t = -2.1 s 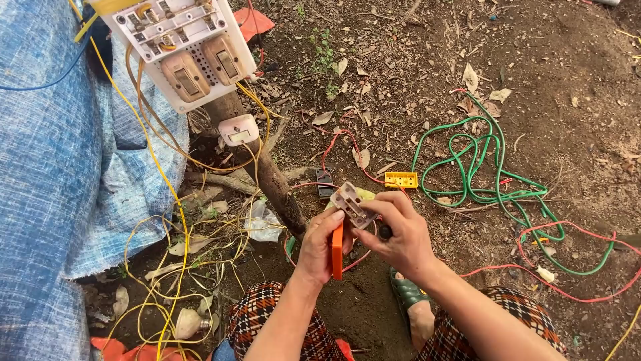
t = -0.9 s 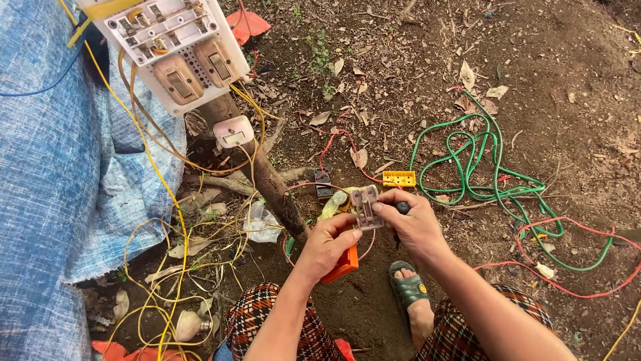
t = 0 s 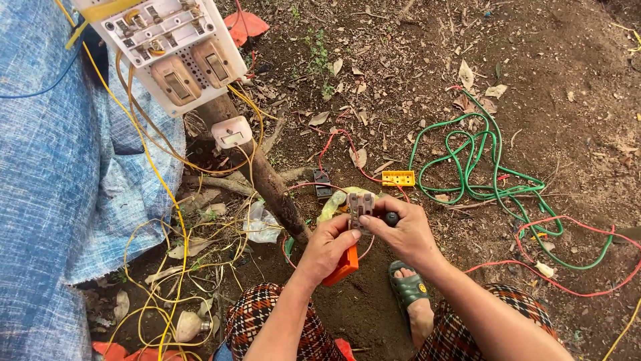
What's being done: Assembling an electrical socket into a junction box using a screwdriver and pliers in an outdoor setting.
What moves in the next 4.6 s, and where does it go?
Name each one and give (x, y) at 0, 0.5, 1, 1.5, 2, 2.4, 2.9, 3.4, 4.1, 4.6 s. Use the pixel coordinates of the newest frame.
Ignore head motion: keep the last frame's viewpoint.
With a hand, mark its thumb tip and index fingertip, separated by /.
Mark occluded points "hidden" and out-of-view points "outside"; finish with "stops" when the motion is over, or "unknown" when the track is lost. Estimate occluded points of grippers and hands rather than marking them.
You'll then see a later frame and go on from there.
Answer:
black-handled screwdriver: (392, 219) (423, 212) (405, 216) (406, 224) (408, 225) (409, 222) (412, 219) (408, 220) (408, 217) (418, 203)
left hand: (357, 235)/(363, 239) (352, 228)/(354, 234) (355, 233)/(353, 240) (354, 227)/(351, 237) (354, 227)/(349, 236) (357, 230)/(350, 239) (357, 230)/(352, 239) (356, 229)/(355, 240) (361, 230)/(355, 240) (352, 222)/(349, 232)
right hand: (363, 220)/(366, 217) (483, 190)/(428, 200) (406, 226)/(395, 212) (378, 217)/(384, 216) (381, 214)/(387, 218) (381, 211)/(387, 217) (385, 206)/(390, 215) (380, 210)/(387, 217) (383, 204)/(390, 209) (413, 187)/(414, 200)

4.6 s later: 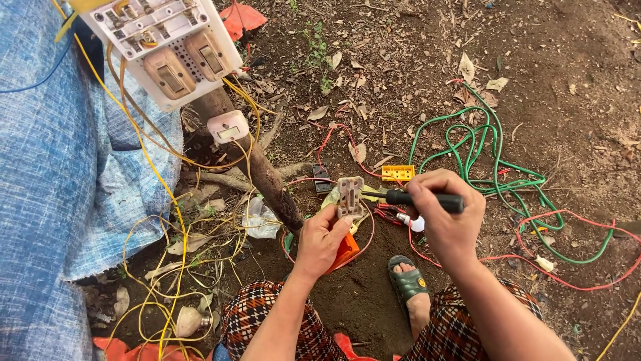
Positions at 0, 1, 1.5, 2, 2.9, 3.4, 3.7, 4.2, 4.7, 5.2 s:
orange plastic socket housing: (347, 251) (348, 256) (345, 256) (347, 258) (342, 265) (341, 267) (335, 267) (353, 276) (351, 271) (349, 267)
off-white socket insert: (350, 198) (356, 204) (353, 201) (357, 203) (358, 210) (359, 212) (403, 170) (343, 233) (325, 263) (364, 203)
black-handled screwdriver: (416, 199) (408, 228) (412, 220) (408, 228) (395, 225) (390, 225) (408, 217) (375, 233) (384, 235) (394, 238)
left hand: (350, 218)/(347, 229) (354, 223)/(354, 231) (354, 222)/(357, 227) (356, 226)/(359, 232) (353, 229)/(359, 235) (354, 234)/(357, 243) (348, 234)/(357, 244) (354, 247)/(351, 253) (347, 250)/(339, 258) (352, 234)/(352, 226)
right hand: (411, 183)/(412, 196) (376, 214)/(386, 222) (387, 207)/(394, 219) (382, 214)/(390, 226) (375, 236)/(368, 175) (364, 238)/(369, 183) (439, 159)/(383, 183) (345, 262)/(346, 215) (327, 287)/(329, 230) (375, 204)/(356, 208)

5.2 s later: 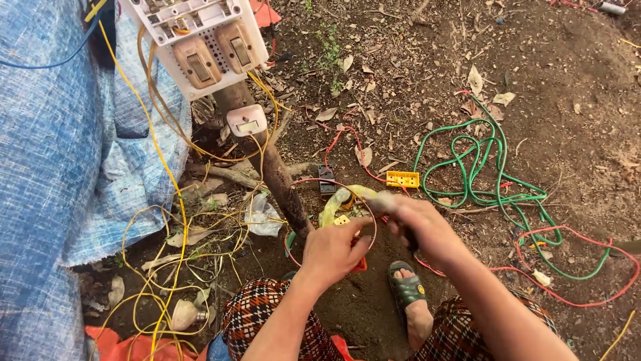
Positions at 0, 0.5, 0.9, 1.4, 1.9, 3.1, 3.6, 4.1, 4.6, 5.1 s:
orange plastic socket housing: (361, 265) (355, 254) (335, 233) (355, 228) (365, 264) (361, 239) stops
off-white socket insert: (382, 203) (371, 218) (390, 201) (392, 203) (409, 196) (370, 246) (368, 245) stops
black-handled screwdriver: (410, 239) (404, 251) (421, 236) (425, 219) (440, 216) (406, 256) (403, 254) (402, 253) stops
left hand: (366, 232)/(366, 225) (377, 232)/(366, 208) (310, 192)/(340, 202) (331, 211)/(344, 201) (346, 276)/(361, 234) (340, 230)/(361, 221) (343, 227)/(363, 219) (344, 227)/(364, 219) (345, 227)/(362, 217) (351, 229)/(364, 218)
right hand: (394, 204)/(373, 207) (394, 212)/(372, 233) (404, 211)/(383, 200) (388, 234)/(406, 185) (403, 226)/(423, 177) (378, 273)/(377, 217) (376, 272)/(375, 218) (377, 272)/(374, 216) stops

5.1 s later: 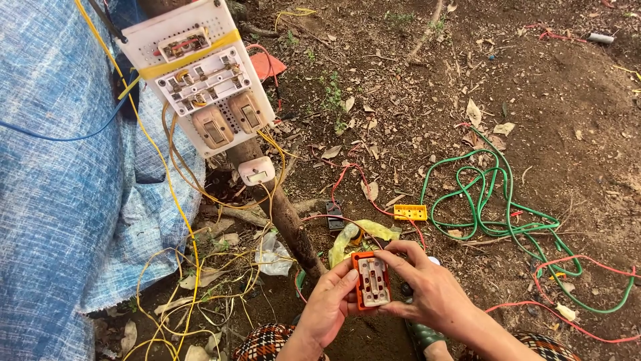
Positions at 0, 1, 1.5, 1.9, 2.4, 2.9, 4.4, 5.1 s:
orange plastic socket housing: (371, 281) (366, 276) (363, 267) (361, 264) (360, 265) (361, 265) (316, 282) (337, 269)
off-white socket insert: (374, 282) (368, 277) (363, 268) (362, 266) (361, 267) (362, 266) (359, 280) (366, 270)
black-handled screwdriver: (407, 289) (415, 283) (417, 278) (412, 275) (404, 278) (397, 274) (403, 286) (410, 277)
left hand: (355, 271)/(368, 257) (362, 289)/(363, 254) (362, 286)/(356, 247) (363, 283)/(355, 242) (362, 281)/(353, 242) (362, 282)/(354, 241) (285, 254)/(338, 240) (315, 255)/(348, 247)
right hand: (386, 309)/(376, 252) (385, 300)/(380, 249) (390, 282)/(386, 260) (386, 278)/(385, 267) (379, 293)/(373, 248) (376, 292)/(370, 239) (363, 308)/(365, 251) (369, 302)/(373, 241)

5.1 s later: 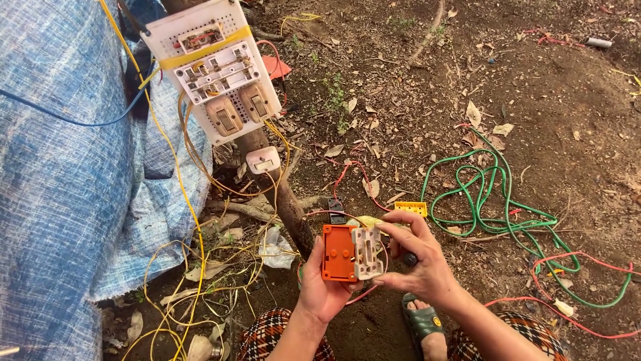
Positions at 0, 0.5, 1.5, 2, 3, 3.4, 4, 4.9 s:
orange plastic socket housing: (340, 253) (340, 251) (346, 249) (359, 248) (362, 248) (363, 248) (343, 235) (355, 263)
off-white socket insert: (368, 253) (375, 243) (372, 249) (362, 253) (363, 249) (363, 249) (343, 236) (355, 264)
black-handled screwdriver: (409, 259) (417, 252) (412, 256) (399, 260) (397, 253) (407, 247) (406, 230) (413, 237)
left hand: (319, 239)/(350, 233) (316, 235)/(352, 228) (349, 247)/(350, 233) (336, 239)/(354, 225) (341, 241)/(356, 228) (357, 256)/(355, 229) (345, 251)/(336, 222) (353, 280)/(351, 245)
right hand: (370, 282)/(374, 225) (376, 274)/(383, 218) (376, 277)/(380, 223) (372, 275)/(366, 229) (374, 272)/(368, 225) (378, 261)/(378, 220) (387, 224)/(383, 212) (411, 245)/(413, 236)

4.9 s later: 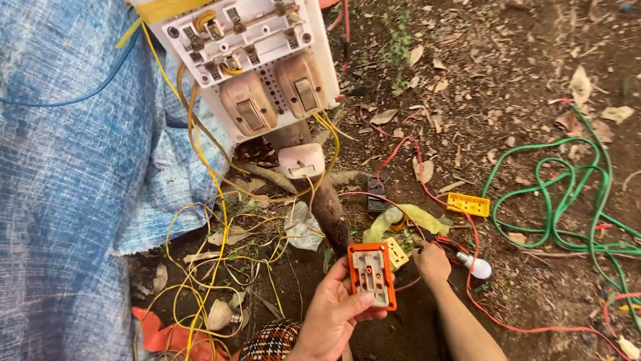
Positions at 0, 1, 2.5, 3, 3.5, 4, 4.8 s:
orange plastic socket housing: (372, 277) (363, 258) (367, 260) (368, 263) (372, 272) stops
off-white socket insert: (372, 278) (364, 259) (367, 260) (368, 263) (374, 274) stops
black-handled screwdriver: (419, 247) (415, 244) (410, 258) (411, 259) (399, 265) stops
left hand: (369, 295)/(367, 258) (347, 257)/(359, 245) (345, 247)/(362, 244) (347, 246)/(365, 247) (356, 252)/(373, 255) stops
right hand: (417, 255)/(418, 246) (408, 249)/(412, 243) (391, 258)/(385, 249) (392, 257)/(385, 245) (383, 264)/(372, 252) (386, 263)/(371, 252) (382, 262)/(376, 248)

